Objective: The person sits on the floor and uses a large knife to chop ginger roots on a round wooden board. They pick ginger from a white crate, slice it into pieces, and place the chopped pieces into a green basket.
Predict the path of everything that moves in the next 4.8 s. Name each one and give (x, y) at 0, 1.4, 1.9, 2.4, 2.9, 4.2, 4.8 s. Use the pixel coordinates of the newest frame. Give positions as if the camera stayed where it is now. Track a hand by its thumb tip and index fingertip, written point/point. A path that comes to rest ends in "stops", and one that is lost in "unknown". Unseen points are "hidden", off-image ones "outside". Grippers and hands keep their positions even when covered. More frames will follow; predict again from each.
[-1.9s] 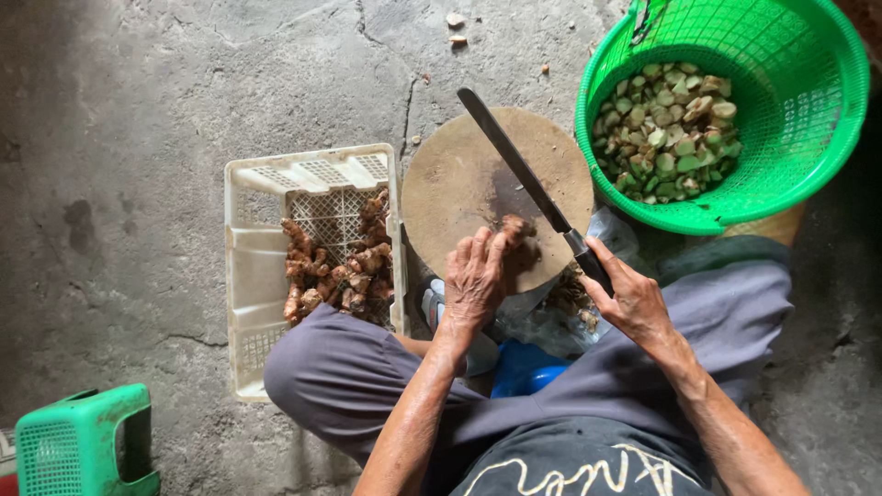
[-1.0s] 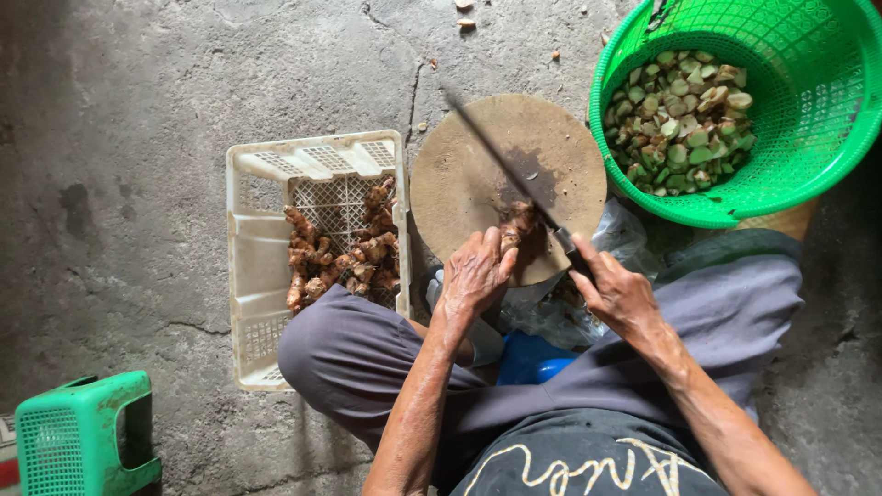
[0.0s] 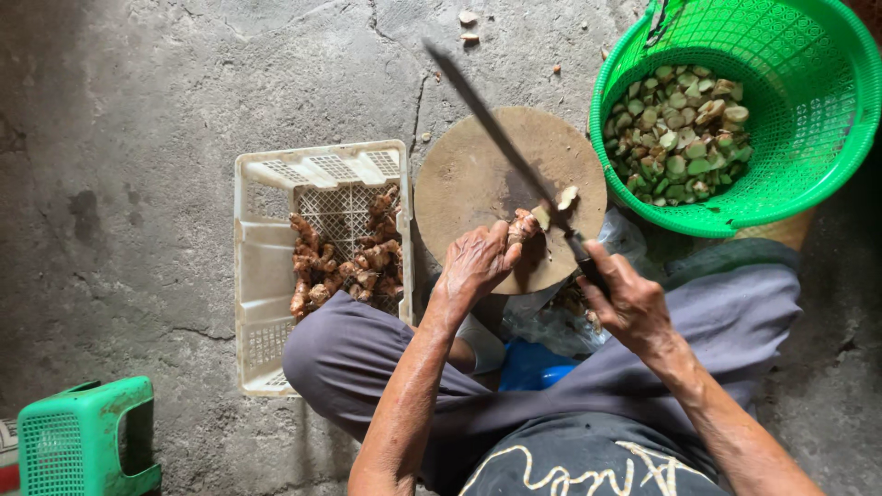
large black-handled knife: (524, 168) (528, 180) (524, 182) (526, 199) (516, 208) (508, 180) (511, 215)
right hand: (585, 284)/(594, 240) (586, 283)/(592, 238) (588, 286)/(594, 240) (579, 281)/(580, 237) (571, 287)/(570, 245) (580, 294)/(584, 251) (570, 301)/(568, 259)

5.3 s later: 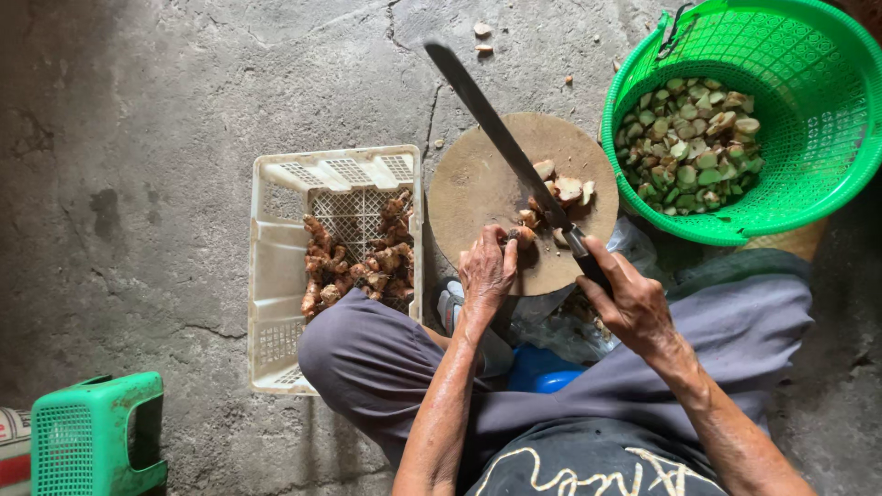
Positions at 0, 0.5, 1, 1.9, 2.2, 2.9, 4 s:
large black-handled knife: (526, 172) (529, 196) (519, 208) (512, 217) (508, 183) (500, 187) (616, 187)
stubby brown ginger root: (521, 237) (520, 238) (516, 238) (517, 240) (517, 239) (517, 238) (504, 243)
right hand: (586, 285)/(596, 240) (584, 289)/(587, 245) (579, 296)/(581, 252) (571, 299)/(566, 257) (584, 299)/(587, 256) (573, 298)/(576, 255) (652, 282)/(664, 239)

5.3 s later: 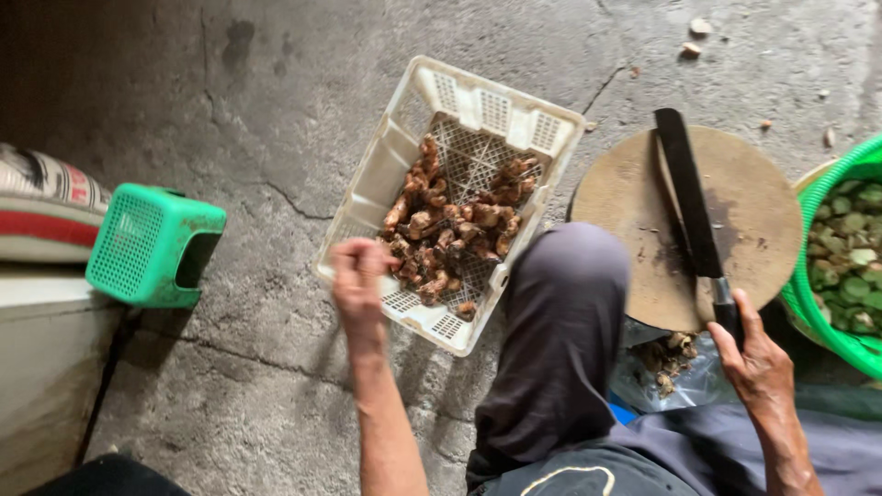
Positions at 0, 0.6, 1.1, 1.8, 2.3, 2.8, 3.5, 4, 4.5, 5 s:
large black-handled knife: (699, 231) (725, 220) (730, 215) (694, 231) (673, 241) (811, 247) outside (735, 196) (722, 228) (757, 176)
long branched ginger root: (397, 212) (399, 201) (397, 202) (609, 255) (632, 278) (682, 198) (738, 322) (656, 258) (648, 253) (644, 252)
left hand: (371, 251)/(375, 251) (384, 208)/(378, 204) (392, 221)/(393, 224) (577, 251)/(579, 255) (610, 257)/(590, 272) (661, 221)/(657, 205) (709, 322)/(710, 312) (632, 244)/(619, 239) (621, 241)/(612, 226) (623, 238)/(612, 221)
right hand: (712, 328)/(741, 291) (735, 328)/(767, 302) (740, 325)/(774, 296) (685, 324)/(721, 293) (684, 345)/(712, 307) (765, 369)/(827, 343) (811, 428)/outside (722, 341)/(774, 312) (716, 343)/(759, 306) (728, 339)/(782, 311)

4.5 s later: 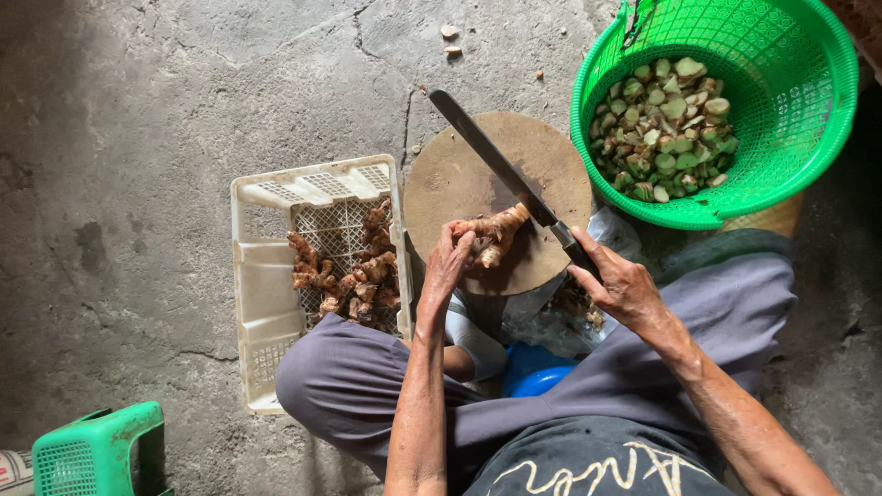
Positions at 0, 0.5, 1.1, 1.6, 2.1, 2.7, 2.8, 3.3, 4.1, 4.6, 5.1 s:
large black-handled knife: (515, 185) (498, 138) (500, 179) (500, 169) (492, 177) (490, 213) (491, 210) (463, 197) (683, 163) (555, 124) (478, 63)
long branched ginger root: (496, 230) (494, 231) (495, 231) (494, 231) (494, 233) (490, 239) (490, 236) (468, 228) (473, 272) (499, 269) (497, 257)
left hand: (468, 234)/(459, 225) (468, 231)/(458, 221) (471, 230)/(460, 221) (470, 230)/(461, 221) (469, 231)/(458, 220) (471, 233)/(456, 222) (469, 230)/(457, 220) (441, 242)/(424, 224) (456, 272)/(454, 246) (491, 248)/(487, 241) (488, 232)/(485, 228)
right hand: (573, 273)/(578, 227) (570, 267)/(581, 225) (561, 280)/(562, 236) (559, 280)/(562, 237) (555, 285)/(557, 243) (551, 290)/(550, 249) (551, 289)/(548, 248) (545, 294)/(544, 254) (699, 263)/(721, 221) (602, 205)/(608, 159) (508, 100)/(505, 76)

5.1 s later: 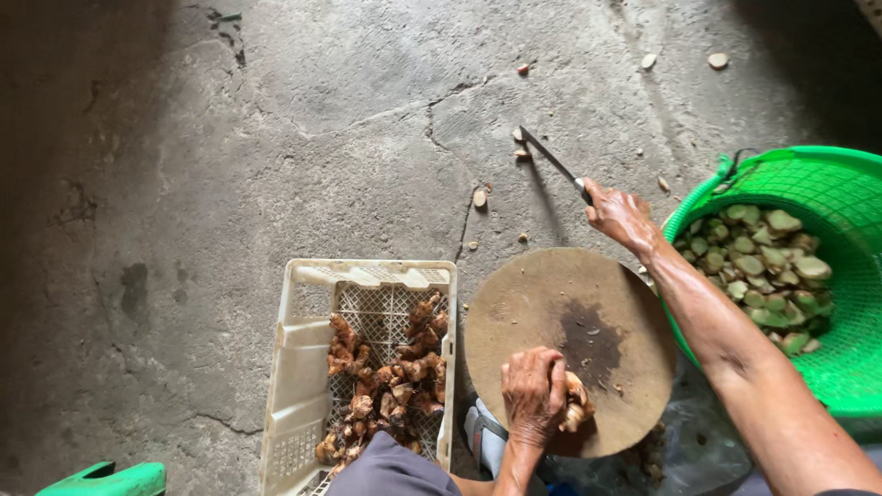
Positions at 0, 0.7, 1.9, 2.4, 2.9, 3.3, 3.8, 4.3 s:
large black-handled knife: (561, 168) (567, 200) outside (749, 85) (751, 82) (742, 96) (710, 91) (827, 287)
pale ginger slice: (520, 134) (486, 172) hidden hidden hidden hidden hidden hidden
oval ginger slice: (480, 197) (486, 179) hidden hidden hidden hidden hidden hidden
round ginger slice: (718, 61) (718, 61) (718, 61) (718, 61) (718, 61) (700, 77) (662, 70) (697, 175)
small pale ginger slice: (648, 61) (648, 61) (648, 61) (648, 61) (648, 61) (648, 61) (662, 75) (697, 184)
left hand: (561, 362)/(557, 356) (559, 357)/(557, 351) (693, 293)/(674, 253) (555, 344)/(553, 322) (549, 354)/(548, 334) (552, 352)/(552, 331) (560, 340)/(560, 322) (591, 303)/(577, 278)
right hand: (587, 209)/(587, 184) (622, 236)/(605, 203) outside (778, 135)/(774, 111) (783, 133)/(787, 101) (771, 141)/(766, 120) (733, 128)/(733, 107) outside

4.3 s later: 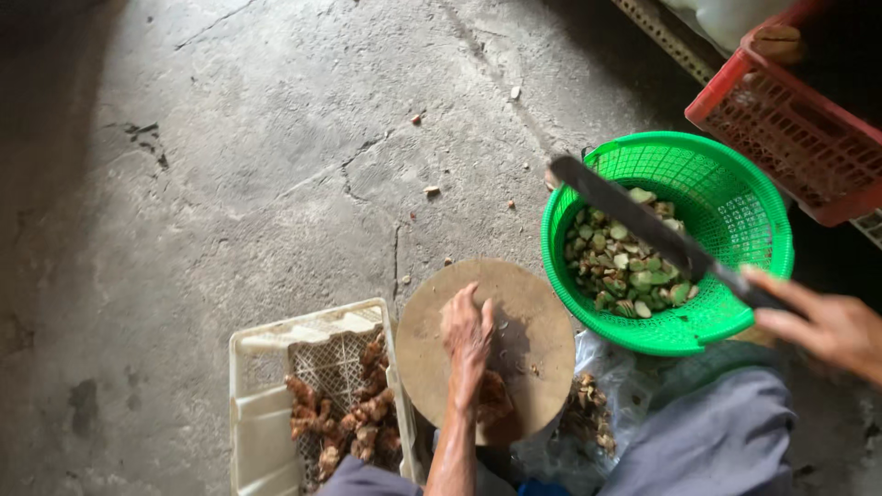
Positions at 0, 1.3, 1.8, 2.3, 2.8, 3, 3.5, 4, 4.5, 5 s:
large black-handled knife: (668, 241) (527, 316) (489, 295) (486, 315) (480, 300) (483, 320) (480, 311) (476, 328) (476, 335) (464, 306)
long branched ginger root: (492, 395) (488, 359) (498, 363) (493, 363) (490, 356) (489, 362) (481, 358) stops
left hand: (490, 302)/(474, 283) (492, 379)/(478, 360) (476, 368)/(461, 341) (481, 358)/(463, 340) (473, 354)/(463, 340) (475, 354)/(463, 342) (476, 357)/(457, 343) (475, 358)/(456, 342) (477, 356)/(457, 343) (478, 359)/(456, 349)
right hand: (757, 320)/(749, 271) (587, 401)/(589, 354) (567, 392)/(565, 351) (553, 387)/(544, 348) (555, 388)/(550, 349) (551, 391)/(538, 352) (546, 381)/(536, 342) (545, 396)/(533, 358) (549, 405)/(535, 367) (549, 409)/(544, 372)

